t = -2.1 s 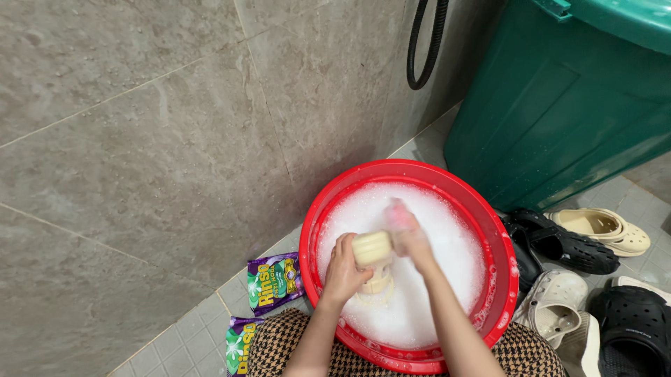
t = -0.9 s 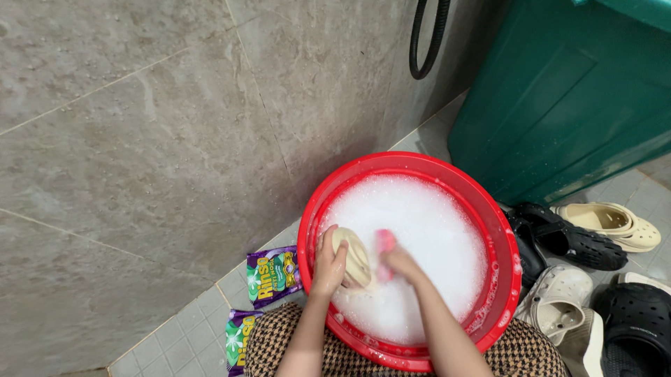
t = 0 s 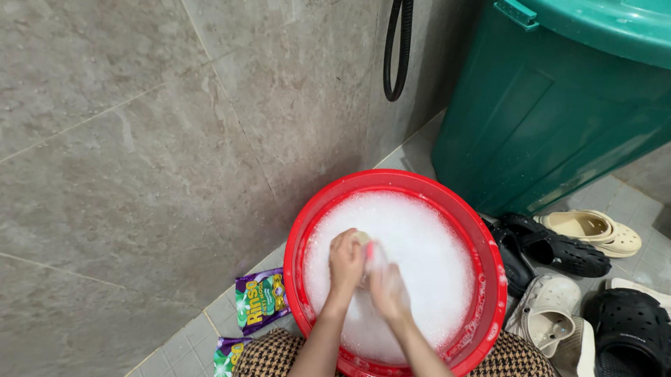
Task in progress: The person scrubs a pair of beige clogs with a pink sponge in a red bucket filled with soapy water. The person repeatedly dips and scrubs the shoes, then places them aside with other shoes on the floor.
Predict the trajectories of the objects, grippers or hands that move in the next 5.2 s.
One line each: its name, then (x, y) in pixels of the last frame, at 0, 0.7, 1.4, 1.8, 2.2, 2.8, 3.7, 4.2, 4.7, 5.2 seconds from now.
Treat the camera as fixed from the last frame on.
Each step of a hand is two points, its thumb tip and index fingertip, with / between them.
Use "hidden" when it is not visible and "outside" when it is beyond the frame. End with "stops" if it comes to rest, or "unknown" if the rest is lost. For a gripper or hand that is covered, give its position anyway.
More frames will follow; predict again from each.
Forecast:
beige clog: (361, 251) (359, 250) (363, 257) (362, 255) (365, 263) (358, 259) (361, 264) (360, 258) (345, 254) (347, 249)
pink sponge: (371, 254) (367, 267) (374, 234) (373, 238) (377, 243) (363, 245) (381, 250) (418, 269) (360, 235) (428, 263)
left hand: (355, 241)/(355, 229) (348, 240)/(349, 231) (353, 242)/(351, 233) (347, 241)/(345, 233) (349, 246)/(349, 241) (346, 242)/(349, 234) (350, 247)/(334, 239) (346, 264)/(333, 232) (346, 264)/(329, 233) (342, 264)/(319, 231)
right hand: (375, 267)/(379, 263) (372, 267)/(371, 260) (375, 228)/(367, 238) (372, 233)/(363, 241) (377, 246)/(372, 248) (373, 248)/(372, 237) (374, 251)/(380, 242) (413, 236)/(408, 241) (355, 249)/(356, 231) (417, 252)/(420, 254)

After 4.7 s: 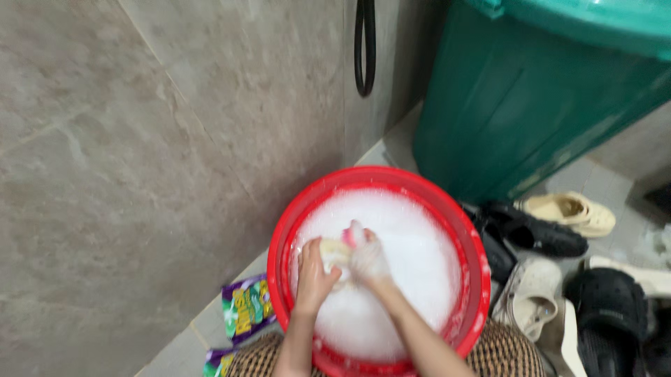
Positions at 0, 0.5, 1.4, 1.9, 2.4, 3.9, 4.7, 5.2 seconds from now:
beige clog: (335, 258) (338, 252) (349, 253) (348, 247) (350, 247) (337, 257) (335, 262) (329, 251)
pink sponge: (350, 237) (422, 259) (369, 249) (374, 256) (420, 245) (344, 225) (346, 233) (347, 238)
left hand: (337, 268)/(319, 237) (333, 268)/(308, 236) (343, 279)/(332, 246) (336, 272)/(326, 231) (343, 275)/(330, 232) (342, 272)/(323, 233) (330, 285)/(323, 246) (349, 272)/(309, 235)
right hand: (346, 251)/(347, 233) (410, 250)/(413, 251) (354, 261)/(358, 238) (378, 268)/(370, 243) (417, 257)/(414, 244) (343, 231)/(338, 218) (410, 247)/(413, 255) (340, 241)/(340, 234)

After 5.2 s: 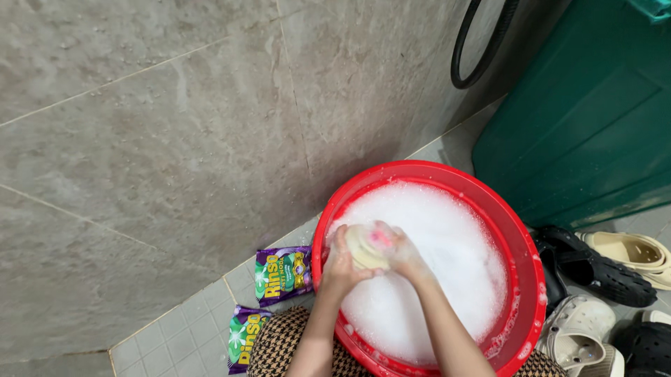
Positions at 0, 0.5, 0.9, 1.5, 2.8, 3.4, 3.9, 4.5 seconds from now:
beige clog: (364, 248) (355, 243) (353, 249) (357, 266) (362, 251) (367, 264) (391, 235) (367, 246)
pink sponge: (381, 239) (367, 261) (370, 262) (357, 252) (370, 264) (400, 264) (412, 260) (426, 274)
left hand: (381, 274)/(346, 227) (375, 271)/(343, 225) (368, 270)/(338, 224) (369, 288)/(350, 236) (369, 284)/(351, 230) (377, 273)/(336, 241) (384, 269)/(355, 235) (375, 260)/(340, 230)
right hand: (373, 240)/(373, 233) (371, 247)/(364, 245) (378, 251)/(374, 239) (359, 259)/(354, 240) (372, 269)/(369, 258) (399, 285)/(394, 274) (402, 265)/(402, 249) (425, 263)/(425, 253)

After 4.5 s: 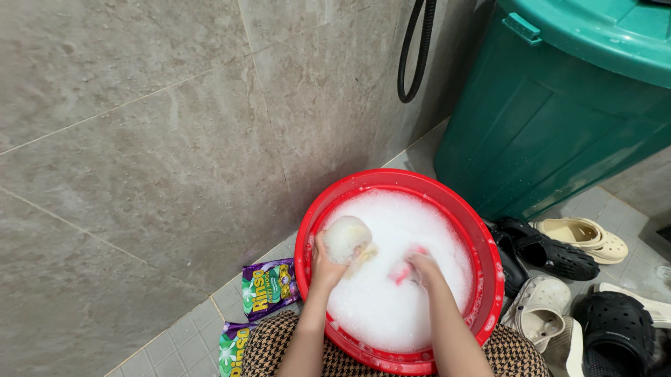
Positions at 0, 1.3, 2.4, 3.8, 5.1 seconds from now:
beige clog: (349, 242) (347, 247) (352, 258) (335, 257) (353, 262)
pink sponge: (408, 267) (356, 239) hidden (351, 250) (362, 270)
left hand: (357, 253)/(324, 231) (343, 246)/(343, 232) (327, 249)/(323, 242) (338, 251)/(339, 248) (339, 252)/(339, 246)
right hand: (405, 256)/(405, 248) (360, 243)/(359, 236) (412, 256)/(409, 260) (347, 249)/(346, 254) (360, 277)/(365, 263)

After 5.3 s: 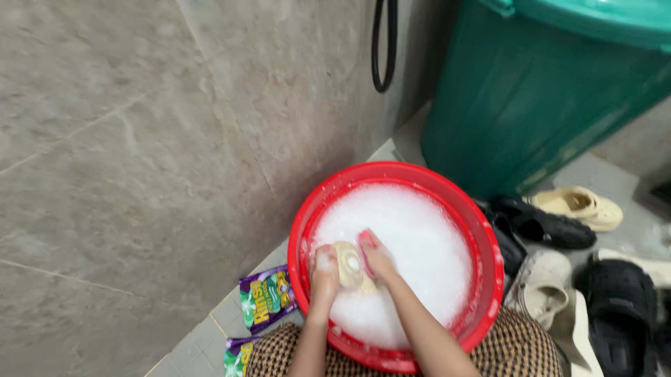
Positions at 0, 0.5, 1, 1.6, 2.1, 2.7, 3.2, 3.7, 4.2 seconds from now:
beige clog: (349, 266) (352, 255) (354, 245) (351, 254) (350, 251) (353, 252) (343, 245) (334, 246) (335, 245)
pink sponge: (367, 247) (382, 231) (360, 255) (363, 260) (358, 271) (356, 277) (353, 264) (350, 251) (371, 244)
left hand: (332, 255)/(329, 246) (349, 287)/(339, 246) (344, 271)/(342, 245) (348, 288)/(340, 252) (344, 289)/(342, 255) (337, 289)/(341, 255) (323, 284)/(327, 244) (325, 275)/(322, 245) (319, 281)/(326, 253)
right hand: (363, 244)/(372, 230) (382, 245)/(384, 234) (355, 283)/(344, 269) (365, 270)/(357, 256) (358, 271)/(354, 256) (351, 286)/(346, 272) (421, 234)/(426, 232) (345, 254)/(345, 245) (366, 240)/(371, 224)

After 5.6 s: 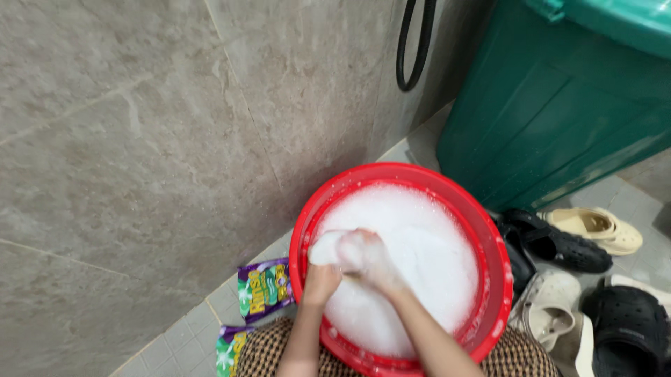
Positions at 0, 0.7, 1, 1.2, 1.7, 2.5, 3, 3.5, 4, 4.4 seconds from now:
beige clog: (333, 250) (328, 253) (348, 256) (337, 250) (346, 256) (347, 258) (342, 260) (350, 253) (340, 252) (342, 256)
pink sponge: (350, 254) (347, 253) (373, 244) (348, 256) (368, 243) (373, 240) (356, 251) (339, 259) (352, 239) (355, 239)
left hand: (337, 258)/(343, 239) (339, 264)/(329, 242) (330, 267)/(330, 244) (337, 263)/(329, 248) (330, 273)/(323, 244) (331, 271)/(328, 243) (333, 273)/(323, 248) (336, 264)/(334, 251) (335, 267)/(322, 245) (336, 275)/(325, 247)
right hand: (349, 258)/(347, 243) (345, 265)/(346, 243) (365, 249)/(375, 232) (342, 268)/(351, 246) (351, 260)/(361, 245) (357, 251)/(360, 243) (356, 261)/(357, 254) (337, 268)/(340, 254) (358, 244)/(355, 224) (355, 249)/(354, 221)

